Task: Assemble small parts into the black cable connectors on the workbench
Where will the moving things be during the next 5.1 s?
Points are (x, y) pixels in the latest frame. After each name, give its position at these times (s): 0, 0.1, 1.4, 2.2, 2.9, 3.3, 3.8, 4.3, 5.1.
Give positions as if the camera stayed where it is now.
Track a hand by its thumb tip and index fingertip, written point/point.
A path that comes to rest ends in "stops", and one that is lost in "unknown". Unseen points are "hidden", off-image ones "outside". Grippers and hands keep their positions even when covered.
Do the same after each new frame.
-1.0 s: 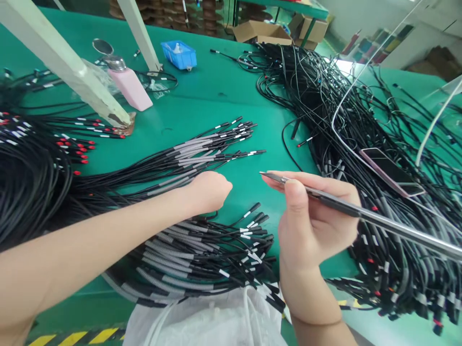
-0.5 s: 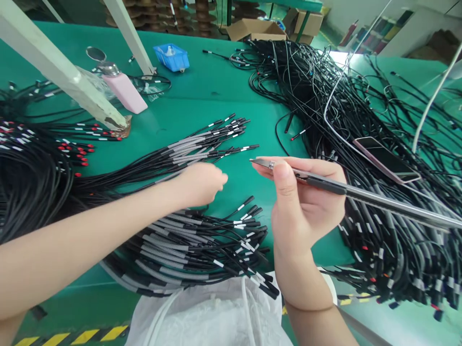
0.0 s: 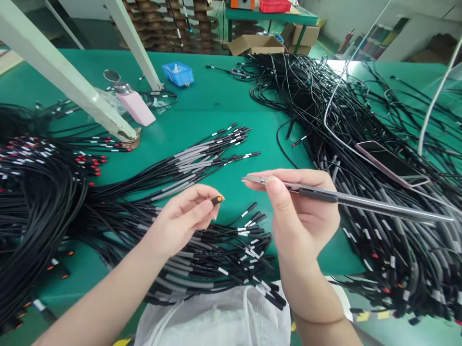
metal craft knife: (346, 199) (335, 197) (266, 224) (258, 236) (262, 233) (261, 233) (264, 229) stops
black cable with orange-tipped connector: (217, 200) (206, 209) (193, 228) (191, 222) (190, 220) (190, 221) (193, 223) stops
left hand: (218, 201)/(221, 202) (208, 213)/(212, 213) (190, 226)/(199, 233) (189, 216)/(203, 221) (187, 216)/(201, 221) (189, 216)/(203, 223) (189, 217)/(204, 230) stops
right hand: (266, 183)/(276, 179) (260, 186)/(269, 180) (210, 240)/(206, 224) (206, 242)/(197, 225) (209, 240)/(204, 225) (209, 237)/(203, 224) (210, 235)/(207, 221) (207, 237)/(207, 223) (206, 238)/(207, 226)

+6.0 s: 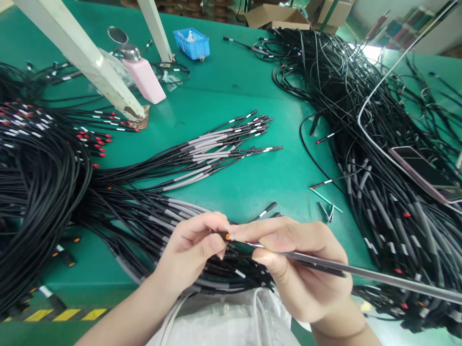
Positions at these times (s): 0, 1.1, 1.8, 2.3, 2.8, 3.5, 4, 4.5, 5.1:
metal craft knife: (350, 270) (322, 235) (316, 235) (354, 221) (437, 222) (437, 225) (449, 235) (340, 267) (357, 287)
black cable with orange-tipped connector: (224, 235) (222, 224) (221, 223) (231, 208) hidden hidden hidden hidden hidden
black cable with orange-tipped connector: hidden hidden hidden hidden hidden hidden (266, 193) (229, 241) (222, 246)
left hand: (229, 233)/(229, 239) (222, 222)/(231, 230) (219, 218)/(228, 232) (230, 203)/(239, 210) (235, 171)/(236, 178) (243, 177)/(244, 183) (269, 191)/(267, 191) (235, 238)/(237, 240) (225, 247)/(228, 241)
right hand: (246, 260)/(260, 255) (260, 232)/(270, 227) (256, 232)/(264, 228) (303, 204)/(310, 203) (361, 184)/(377, 193) (335, 181)/(354, 194) (348, 188)/(361, 191) (272, 228)/(272, 225) (280, 253)/(279, 241)

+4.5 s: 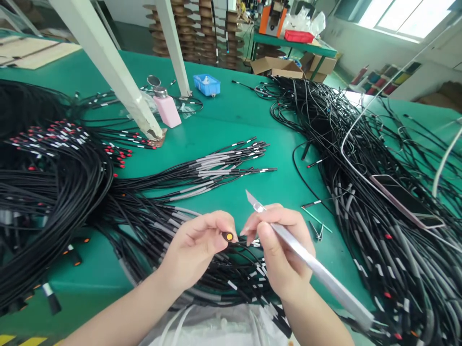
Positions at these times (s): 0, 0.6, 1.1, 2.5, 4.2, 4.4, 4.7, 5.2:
metal craft knife: (305, 255) (309, 261) (306, 246) (308, 276) (304, 273) (304, 271) (304, 269) (304, 268)
black cable with orange-tipped connector: (227, 236) (222, 239) (220, 246) (218, 243) (218, 247) stops
left hand: (232, 234)/(233, 236) (224, 239)/(226, 236) (218, 240)/(226, 243) (217, 233)/(225, 244) (216, 236)/(225, 251) (215, 237)/(223, 255) stops
right hand: (260, 228)/(259, 223) (264, 246)/(262, 230) (260, 251)/(265, 240) (238, 273)/(250, 251) (240, 274)/(251, 250) unknown

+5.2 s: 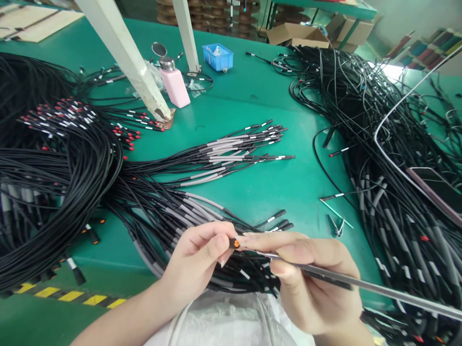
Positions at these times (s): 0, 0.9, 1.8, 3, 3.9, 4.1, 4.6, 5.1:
metal craft knife: (355, 283) (357, 289) (355, 285) (365, 288) (368, 300) (374, 308) (367, 272) (383, 283)
black cable with orange-tipped connector: (234, 244) (233, 247) (233, 247) (233, 258) (232, 253) (230, 249) (236, 250) (245, 252)
left hand: (231, 232)/(241, 249) (229, 235)/(236, 253) (229, 235)/(237, 253) (230, 253)/(242, 259) (232, 254)/(236, 253) (233, 253)/(233, 247) (235, 253)/(238, 250) (240, 254)/(245, 252)
right hand: (260, 274)/(283, 258) (257, 278)/(286, 257) (259, 280)/(285, 261) (268, 290)/(290, 271) (268, 285)/(286, 282) (280, 281)/(300, 273) (288, 259)/(306, 247) (279, 275)/(317, 257)

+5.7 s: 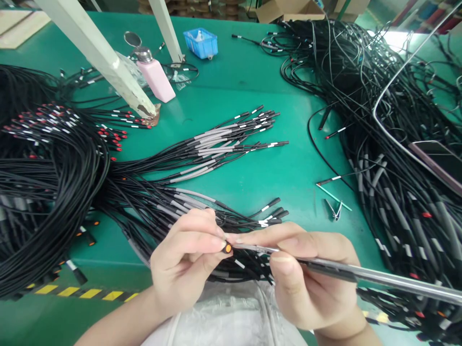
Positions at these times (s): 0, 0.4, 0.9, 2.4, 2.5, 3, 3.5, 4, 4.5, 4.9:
metal craft knife: (354, 273) (352, 274) (349, 265) outside outside outside outside hidden (413, 306) outside
black cable with orange-tipped connector: hidden hidden hidden hidden hidden (243, 241) (232, 279) (235, 280) outside (255, 230)
left hand: (224, 249)/(218, 253) (221, 247)/(220, 249) (221, 249)/(222, 257) (252, 175)/(250, 184) (262, 171)/(263, 178) (253, 255)/(246, 246) (242, 292)/(231, 289) (240, 288)/(240, 287) outside (242, 226)/(273, 227)
right hand: (257, 264)/(272, 252) (264, 272)/(285, 252) (260, 273)/(280, 252) outside (461, 249)/outside (369, 234)/(379, 238) (332, 259)/(359, 271) unknown

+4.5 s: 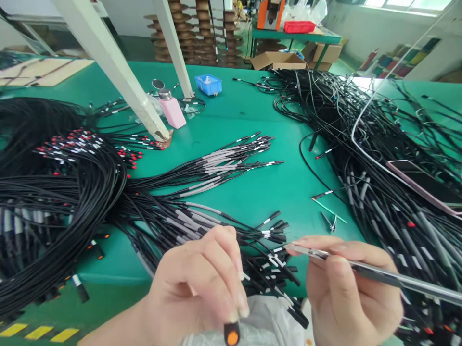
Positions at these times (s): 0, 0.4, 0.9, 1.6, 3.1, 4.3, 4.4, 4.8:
metal craft knife: (383, 276) (424, 270) outside (458, 330) (416, 328) outside outside (401, 326)
black cable with orange-tipped connector: (232, 334) (262, 229) hidden hidden hidden hidden hidden hidden
black cable with orange-tipped connector: hidden hidden hidden (275, 224) (246, 268) (253, 271) stops
left hand: (241, 330)/(244, 330) (251, 226)/(276, 226) (247, 199)/(249, 207) (272, 225)/(278, 223) (247, 271)/(262, 278) (248, 266)/(258, 285) (247, 265)/(257, 285) (247, 265)/(256, 282)
right hand: (325, 255)/(335, 254) (364, 241)/(375, 243) (421, 265)/(427, 265) (368, 254)/(353, 243) (296, 306)/(304, 289) (291, 326)/(300, 314) (287, 321)/(296, 316) (283, 312)/(301, 305)

